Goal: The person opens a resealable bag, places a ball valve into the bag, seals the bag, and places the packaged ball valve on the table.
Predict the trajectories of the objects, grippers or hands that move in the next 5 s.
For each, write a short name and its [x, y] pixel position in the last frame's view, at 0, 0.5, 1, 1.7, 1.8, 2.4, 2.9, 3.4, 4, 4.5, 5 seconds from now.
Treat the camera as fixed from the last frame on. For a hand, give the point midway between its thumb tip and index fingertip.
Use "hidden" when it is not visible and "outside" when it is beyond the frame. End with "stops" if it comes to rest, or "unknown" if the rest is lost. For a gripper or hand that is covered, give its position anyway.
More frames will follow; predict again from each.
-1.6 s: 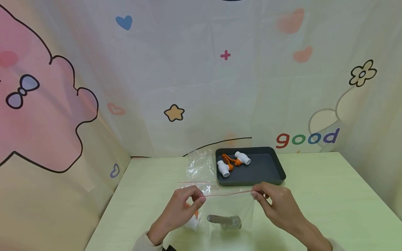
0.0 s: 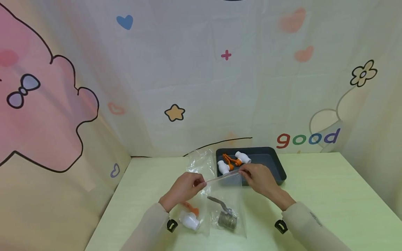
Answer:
clear zip bag with red seal line: [200, 163] [200, 163] [200, 163] [200, 163] [200, 163] [200, 163] [204, 161] [204, 157] [208, 143] [218, 140] [225, 146]
left hand: [206, 182] [208, 181] [205, 174] [206, 169] [206, 169] [206, 173] [203, 174] [203, 163] [207, 146] [217, 146] [221, 152]
right hand: [238, 170] [238, 172] [239, 165] [242, 176] [243, 179] [245, 186] [245, 184] [245, 180] [245, 168] [240, 160] [235, 170]

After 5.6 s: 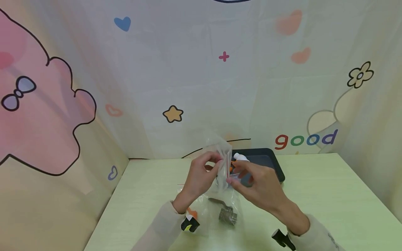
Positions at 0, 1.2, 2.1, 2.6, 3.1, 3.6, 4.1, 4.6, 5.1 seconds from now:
clear zip bag with red seal line: [220, 160] [226, 158] [230, 162] [228, 172] [222, 190] [217, 190] stops
left hand: [223, 159] [229, 166] [214, 167] [216, 171] [214, 174] [208, 175] stops
right hand: [230, 171] [233, 170] [251, 169] [243, 175] [233, 188] [240, 168] [237, 153] [230, 154] [226, 157]

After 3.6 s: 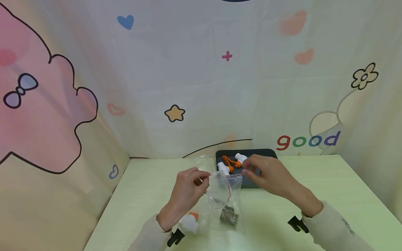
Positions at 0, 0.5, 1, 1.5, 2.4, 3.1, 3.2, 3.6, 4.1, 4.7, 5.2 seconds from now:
white ball valve with orange handle: [239, 160] [239, 160] [238, 159] [234, 160] [244, 163] [243, 161] [245, 160] [260, 166] [257, 167] [255, 163] [254, 164]
right hand: [242, 169] [238, 153] [231, 154] [227, 157] [233, 160] [240, 159] [242, 158] [251, 156] [255, 158] [256, 153] [257, 155]

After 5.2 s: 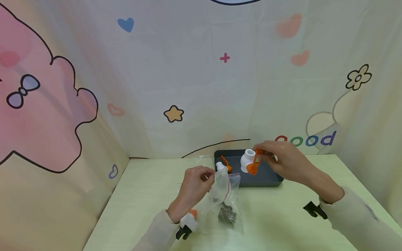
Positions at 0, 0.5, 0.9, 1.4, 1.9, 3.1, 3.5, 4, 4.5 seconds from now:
clear zip bag with red seal line: [219, 188] [222, 187] [224, 189] [226, 189] [228, 187] [229, 191] [228, 190] [229, 185] [227, 187]
white ball valve with orange handle: [250, 162] [244, 164] [237, 169] [234, 175] [233, 179] [230, 193] [226, 197] [223, 194] [222, 196]
left hand: [215, 172] [218, 171] [220, 170] [223, 169] [225, 169] [229, 170] [224, 166] [219, 163] [218, 164]
right hand: [254, 154] [252, 158] [248, 167] [243, 174] [238, 175] [232, 181] [234, 176] [243, 178] [237, 177]

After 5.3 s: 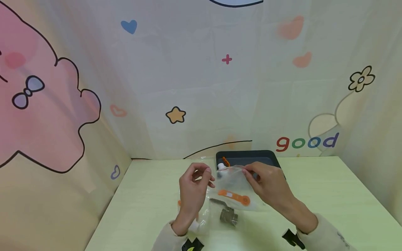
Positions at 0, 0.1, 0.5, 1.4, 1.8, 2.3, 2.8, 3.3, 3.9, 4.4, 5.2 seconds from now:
clear zip bag with red seal line: [234, 190] [237, 190] [236, 191] [237, 197] [237, 197] [236, 197] [237, 196] [238, 196] [239, 196] [239, 196] [242, 195]
white ball valve with orange handle: [237, 199] [240, 199] [238, 200] [237, 207] [237, 209] [236, 208] [237, 206] [238, 206] [239, 207] [240, 206] [244, 205]
left hand: [211, 167] [211, 167] [220, 166] [237, 174] [236, 175] [233, 176] [231, 177] [229, 177] stops
right hand: [242, 170] [243, 170] [246, 171] [240, 174] [240, 176] [241, 176] [243, 174] [245, 174] [247, 174] [248, 173] [252, 171]

